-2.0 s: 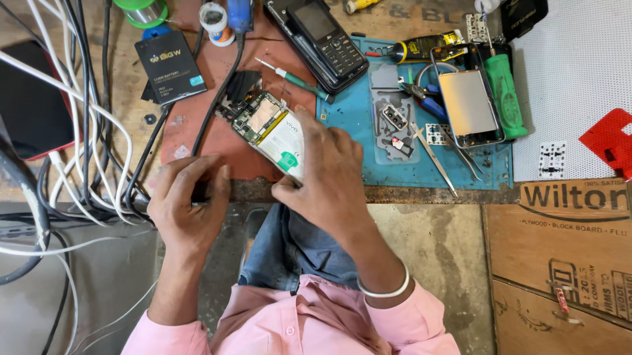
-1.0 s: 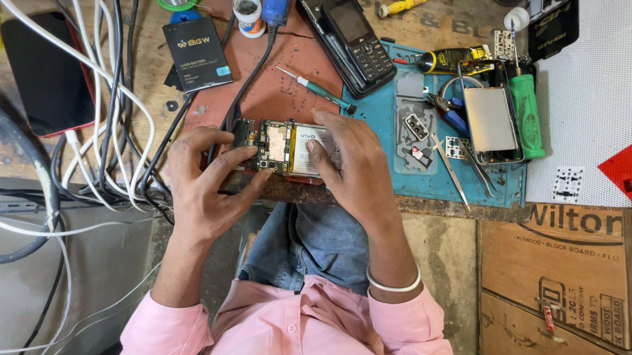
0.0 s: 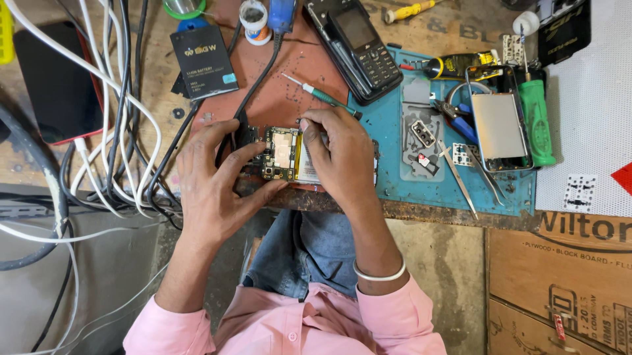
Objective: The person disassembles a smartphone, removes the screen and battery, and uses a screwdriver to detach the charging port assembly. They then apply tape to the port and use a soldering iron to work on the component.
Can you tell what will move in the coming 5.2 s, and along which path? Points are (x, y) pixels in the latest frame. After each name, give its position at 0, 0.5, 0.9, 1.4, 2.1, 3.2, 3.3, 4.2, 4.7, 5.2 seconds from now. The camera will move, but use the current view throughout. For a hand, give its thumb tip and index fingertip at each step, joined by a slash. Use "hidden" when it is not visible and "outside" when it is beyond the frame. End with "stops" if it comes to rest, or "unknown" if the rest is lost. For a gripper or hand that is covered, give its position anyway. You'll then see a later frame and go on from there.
opened Vivo smartphone: (308, 158) (307, 128) (306, 108) (301, 102) (299, 108) (289, 86) (288, 84) (306, 97) (292, 82) (292, 82)
small green and white precision screwdriver: (322, 96) (322, 96) (322, 96) (322, 96) (322, 96) (322, 96) (322, 96) (322, 96) (322, 96) (346, 51)
left hand: (280, 183)/(260, 144) (275, 156)/(252, 111) (273, 136)/(246, 87) (271, 129)/(243, 82) (271, 133)/(246, 87) (260, 114)/(235, 64) (259, 110)/(235, 58) (217, 107)/(224, 82) (251, 121)/(239, 88) (250, 121)/(237, 94)
right hand: (303, 122)/(306, 117) (303, 85)/(309, 87) (309, 73)/(307, 59) (299, 93)/(293, 77) (301, 108)/(289, 88) (292, 115)/(278, 70) (288, 114)/(276, 69) (289, 127)/(328, 56) (343, 74)/(361, 54) (365, 65)/(378, 52)

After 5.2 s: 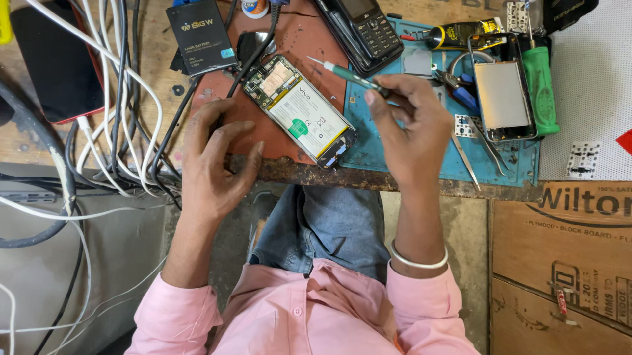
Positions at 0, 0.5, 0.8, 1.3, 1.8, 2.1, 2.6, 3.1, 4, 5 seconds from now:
opened Vivo smartphone: (299, 110) (300, 101) (298, 96) (292, 92) (290, 87) (290, 82) (292, 79) stops
small green and white precision screwdriver: (352, 77) (378, 112) (372, 113) (366, 109) (362, 105) (355, 102) (351, 100) (357, 95) stops
black plastic speaker cover with white label: (336, 151) (336, 139) (335, 133) (328, 130) (326, 125) (325, 121) (325, 120) (326, 121) (327, 116) (329, 113)
left hand: (261, 149)/(247, 126) (325, 166)/(316, 137) (327, 159)/(318, 128) (323, 156)/(314, 125) (322, 151)/(313, 120) (321, 148)/(312, 117) (323, 143)/(314, 112) stops
right hand: (372, 94)/(384, 80) (371, 122)/(404, 94) (357, 128)/(404, 97) (348, 120)/(389, 84) (345, 114)/(384, 75) (337, 112)/(369, 76) (339, 103)/(366, 72) (349, 97)/(376, 67) (342, 94)/(370, 58) (346, 93)/(372, 58)

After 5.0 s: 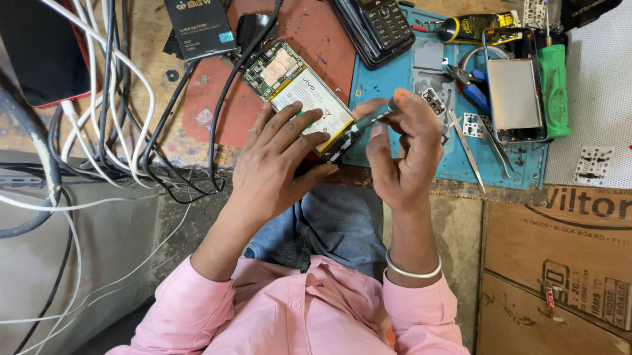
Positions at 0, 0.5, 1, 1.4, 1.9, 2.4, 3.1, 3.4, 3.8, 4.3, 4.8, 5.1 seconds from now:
opened Vivo smartphone: (301, 98) (301, 97) (299, 95) (296, 91) (297, 88) (297, 86) (297, 85) (298, 82) (298, 81) (299, 83) (297, 85) (294, 86)
small green and white precision screwdriver: (373, 116) (375, 113) (374, 106) (367, 102) (368, 102) (369, 100) (423, 88) (489, 83) (475, 84) (503, 95) (404, 125) (397, 132)
black plastic speaker cover with white label: (342, 144) (342, 143) (340, 141) (333, 140) (336, 135) (336, 132) (337, 130) (336, 127) (337, 126) (337, 127) (334, 129) (331, 129)
left hand: (332, 171)/(323, 137) (331, 171)/(322, 137) (331, 167)/(320, 135) (329, 165)/(318, 130) (327, 162)/(318, 128) (329, 158)/(319, 125) (328, 156)/(319, 124) (327, 154)/(319, 120) stops
right hand: (365, 126)/(401, 92) (361, 125)/(399, 87) (369, 119)/(403, 83) (356, 118)/(395, 83) (352, 122)/(393, 82) (355, 118)/(400, 76) (419, 92)/(493, 63) (478, 83)/(521, 64) (469, 88)/(499, 72) (496, 98)/(521, 84) (411, 126)/(419, 111) (395, 130)/(413, 124)

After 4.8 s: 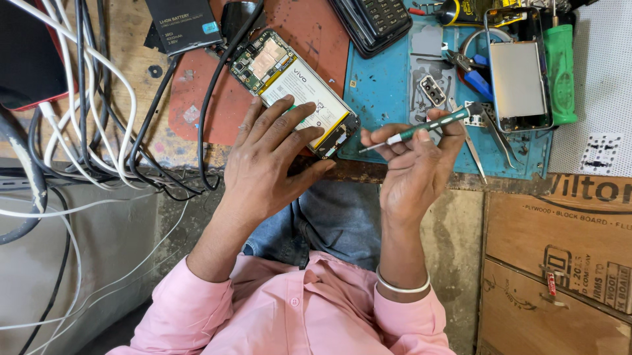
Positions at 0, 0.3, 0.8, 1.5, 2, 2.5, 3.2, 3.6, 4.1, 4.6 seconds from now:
small green and white precision screwdriver: (415, 131) (407, 139) (388, 161) (381, 169) (398, 146) (404, 121) (382, 145) (388, 143) (379, 147) (370, 140)
black plastic speaker cover with white label: (337, 138) (333, 138) (331, 134) (332, 132) (332, 131) (326, 133) (327, 135) (328, 137) (320, 147) (314, 145)
left hand: (329, 165)/(317, 131) (327, 163)/(315, 130) (323, 154)/(312, 129) (324, 150)/(314, 129) (324, 151)/(313, 127) (319, 151)/(308, 128) (317, 153)/(309, 132) (316, 154)/(308, 134) (307, 162)/(301, 145) (299, 162)/(296, 142)
right hand: (423, 133)/(432, 115) (405, 137)/(425, 129) (377, 162)/(410, 159) (371, 170)/(400, 176) (390, 140)/(426, 132) (397, 117)/(429, 108) (378, 152)/(394, 145) (385, 150)/(393, 140) (374, 153)/(380, 141) (369, 151)/(370, 139)

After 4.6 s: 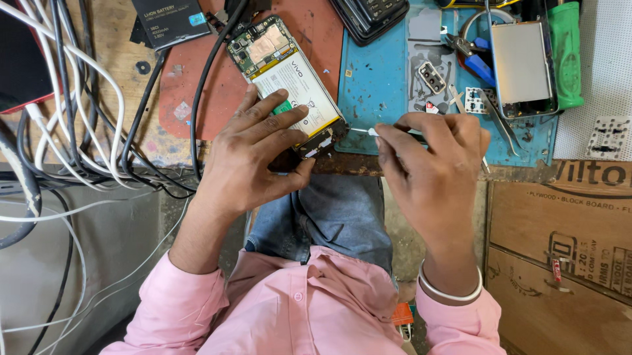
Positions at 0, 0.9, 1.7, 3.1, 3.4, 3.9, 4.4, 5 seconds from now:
opened Vivo smartphone: (286, 85) (292, 74) (296, 71) (290, 57) (289, 57) (290, 54) (303, 62) (301, 66)
small green and white precision screwdriver: (383, 133) (369, 134) (354, 139) (435, 93) (472, 103) (401, 133) (428, 156) (420, 161)
black plastic speaker cover with white label: (322, 141) (309, 139) (313, 141) (421, 95) (426, 106) stops
left hand: (306, 159)/(302, 138) (291, 154)/(307, 111) (308, 152)/(317, 111) (307, 141)/(308, 98) (304, 142)/(307, 99) (314, 120)/(307, 107) (319, 132)/(311, 132) (314, 141)/(305, 136)
right hand: (381, 145)/(383, 132) (365, 143)/(371, 130) (336, 149)/(342, 136) (435, 108)/(441, 91) (464, 106)/(482, 84) (420, 136)/(398, 120) (442, 157)/(423, 138) (435, 163)/(418, 143)

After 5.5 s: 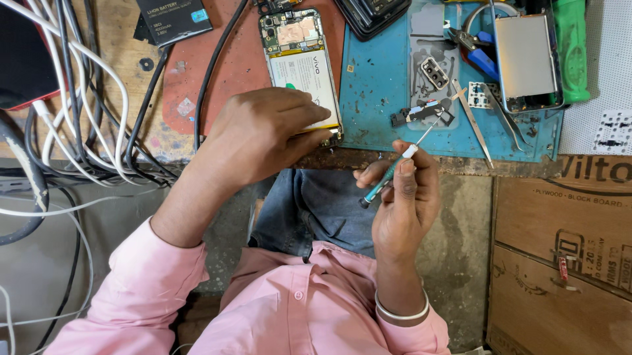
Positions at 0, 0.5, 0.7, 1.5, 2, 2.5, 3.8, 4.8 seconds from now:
opened Vivo smartphone: (300, 77) (301, 70) (300, 67) (297, 74) (299, 71) stops
small green and white precision screwdriver: (394, 168) (390, 162) (385, 160) (382, 166) (348, 175) (344, 172) (333, 178) (344, 186)
left hand: (323, 142)/(323, 114) (319, 144)/(320, 119) (318, 139)/(318, 120) (317, 143)/(311, 131) (316, 139)/(313, 127) (317, 136)/(314, 124) (317, 141)/(304, 126) (321, 131)/(311, 118)
right hand: (408, 165)/(397, 144) (401, 160)/(393, 141) (396, 158)/(388, 139) (391, 165)/(383, 145) (348, 174)/(340, 168) (341, 171)/(336, 167) (339, 161)/(323, 173) (351, 178)/(339, 180)

